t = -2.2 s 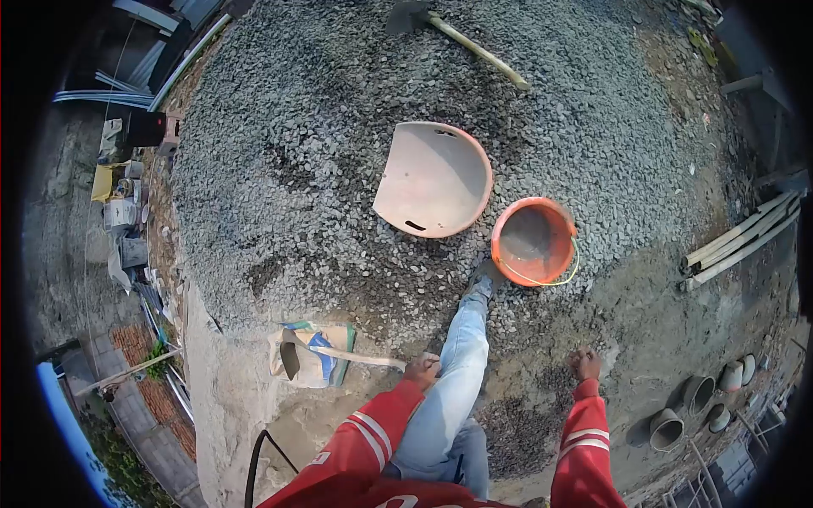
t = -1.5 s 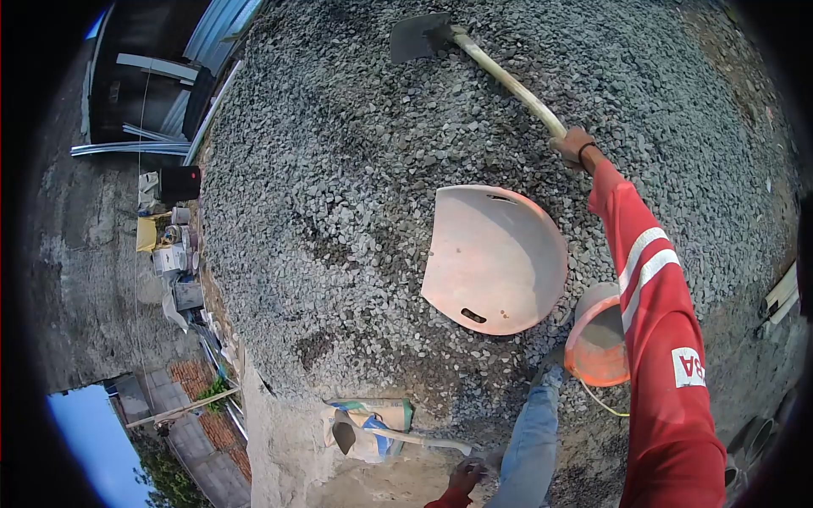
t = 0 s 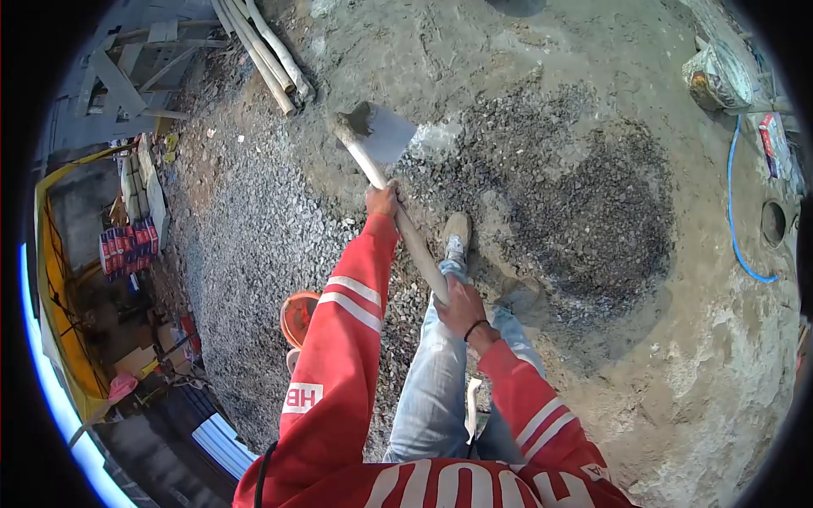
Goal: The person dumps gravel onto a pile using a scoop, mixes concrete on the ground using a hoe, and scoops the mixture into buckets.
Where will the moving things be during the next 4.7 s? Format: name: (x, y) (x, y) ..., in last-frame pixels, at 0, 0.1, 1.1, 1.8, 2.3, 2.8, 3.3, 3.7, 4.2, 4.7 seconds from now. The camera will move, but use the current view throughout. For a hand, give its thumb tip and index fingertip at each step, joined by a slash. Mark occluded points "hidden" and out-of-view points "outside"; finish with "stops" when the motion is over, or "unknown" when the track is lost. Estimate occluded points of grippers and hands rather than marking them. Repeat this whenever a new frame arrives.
wooden-handled hoe: (384, 188) (383, 170) (514, 223) (392, 167) (394, 182) (423, 239) (572, 290) (603, 280) (515, 344) (570, 282)
left hand: (396, 177)/(393, 180) (390, 160)/(389, 163) (504, 200)/(504, 205) (406, 166)/(399, 169) (419, 193)/(400, 189) (437, 244)/(434, 246) (568, 267)/(569, 269) (531, 261)/(529, 240) unknown
right hand: (436, 295)/(448, 277) (429, 261)/(440, 244) (574, 310)/(579, 294) (426, 241)/(433, 229) (410, 258)/(419, 248) (435, 307)/(446, 299) (612, 377)/(618, 369) (574, 398)/(584, 396) (466, 347)/(459, 349) (376, 248)/(369, 253)

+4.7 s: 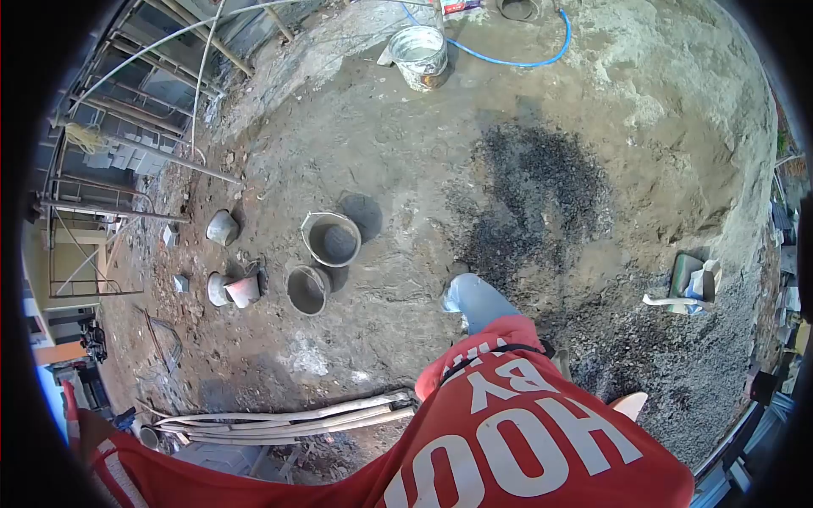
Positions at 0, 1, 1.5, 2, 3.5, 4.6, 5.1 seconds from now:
wooden-handled hoe: (592, 264) (507, 217) (452, 188) (423, 202) (505, 208) (484, 171) (495, 193)
right hand: (558, 356)/(561, 359) (465, 246)/(464, 251) (432, 210)/(436, 218) (548, 215)/(546, 215) (462, 215)/(462, 222) (418, 185)/(423, 192) (451, 218)/(453, 223)

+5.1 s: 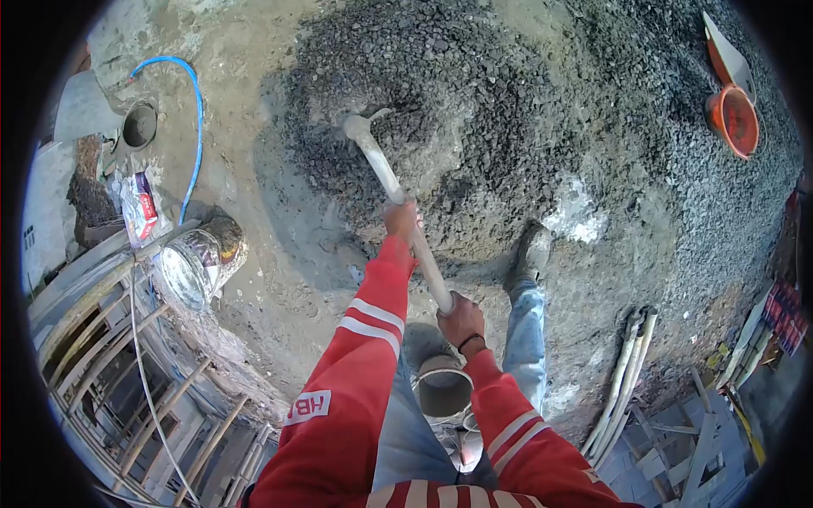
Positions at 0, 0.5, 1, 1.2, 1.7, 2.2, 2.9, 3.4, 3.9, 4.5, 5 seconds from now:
wooden-handled hoe: (396, 197) (518, 98) (476, 247) (450, 259) (450, 167) (397, 295) (421, 138) (410, 290) (315, 132) (405, 279) (255, 151)
left hand: (412, 196)/(410, 197) (552, 129)/(539, 128) (484, 279)/(476, 272) (483, 309)/(473, 302) (461, 170)/(448, 169) (422, 336)/(412, 333) (433, 160)/(409, 143) (419, 307)/(413, 310) (340, 136)/(334, 141) (413, 288)/(408, 289) (279, 146)/(275, 153)
right hand: (441, 308)/(450, 298) (517, 265)/(524, 258) (456, 377)/(463, 371) (448, 398)/(453, 391) (439, 286)/(448, 283) (420, 417)/(426, 405) (419, 248)/(422, 258) (428, 407)/(435, 405) (356, 228)/(367, 218) (454, 394)/(459, 389) (287, 196)/(295, 185)

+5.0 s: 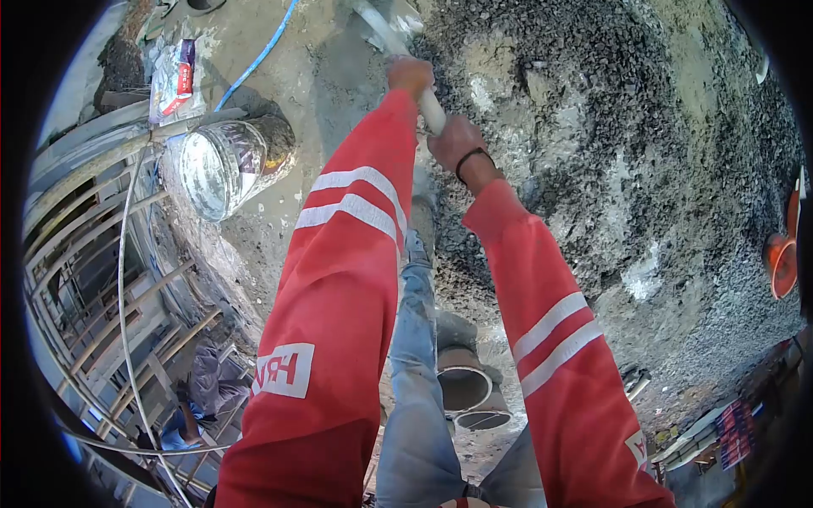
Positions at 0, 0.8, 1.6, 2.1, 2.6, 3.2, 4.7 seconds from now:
wooden-handled hoe: (400, 57) (524, 281) (625, 213) (582, 301) (715, 248) (645, 273) (644, 277)
left hand: (425, 66)/(413, 72) (539, 283)/(535, 286) (616, 214)/(608, 200) (598, 358)/(593, 351) (709, 247)/(706, 234) (629, 274)/(627, 261) (622, 270)/(616, 266)
right hand: (434, 138)/(444, 127) (521, 410)/(533, 400) (576, 323)/(578, 317) (487, 407)/(493, 402) (663, 290)/(661, 287) (580, 340)/(564, 351) (610, 357)/(610, 353)

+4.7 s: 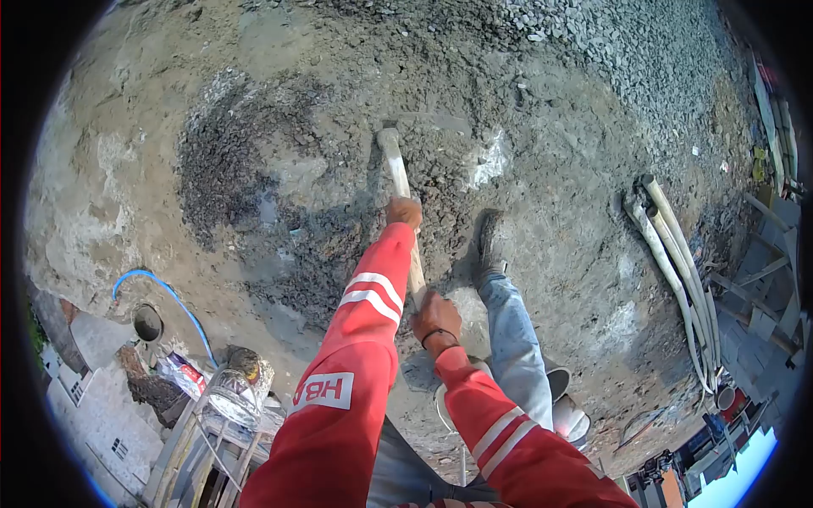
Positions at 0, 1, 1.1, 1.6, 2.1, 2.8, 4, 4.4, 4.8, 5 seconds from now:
wooden-handled hoe: (403, 197) (425, 123) (464, 95) (444, 186) (340, 378) (363, 334) (351, 349) (303, 227) (340, 270) (344, 340)
left hand: (412, 206)/(408, 209) (447, 141)/(434, 144) (481, 101)/(464, 104) (447, 198)/(438, 196) (358, 371)/(363, 368) (379, 329)/(371, 330) (374, 363)/(371, 363) (304, 256)/(300, 253) (364, 275)/(354, 271) (364, 359)/(355, 354)
right hand: (417, 310)/(427, 301) (456, 270)/(467, 251) (491, 213)/(501, 199) (428, 309)/(440, 303) (366, 495)/(371, 499) (398, 429)/(407, 424) (401, 445)/(410, 439) (370, 350)/(375, 347) (369, 385)/(379, 392) (381, 447)/(387, 441)

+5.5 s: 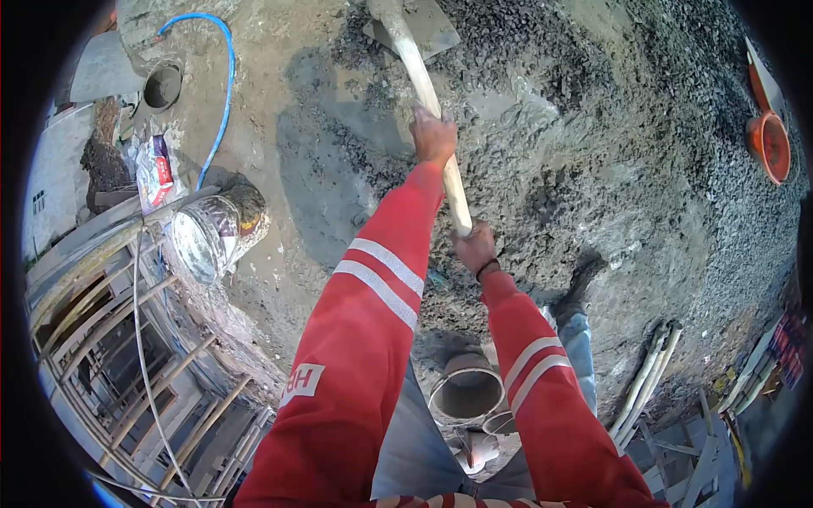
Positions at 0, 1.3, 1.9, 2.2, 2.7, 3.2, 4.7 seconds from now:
wooden-handled hoe: (427, 99) (508, 155) (483, 307) (628, 191) (575, 312) (511, 370) (444, 314)
left hand: (448, 108)/(409, 96) (515, 164)/(504, 169) (507, 358)/(499, 344) (621, 209)/(611, 203) (576, 314)/(567, 324) (500, 337)/(497, 339) (458, 298)/(455, 303)
right hand: (451, 230)/(454, 223) (501, 273)/(512, 264) (465, 431)/(472, 424) (586, 296)/(599, 290) (544, 441)/(545, 439) (626, 424)/(625, 410) (503, 422)/(511, 408)

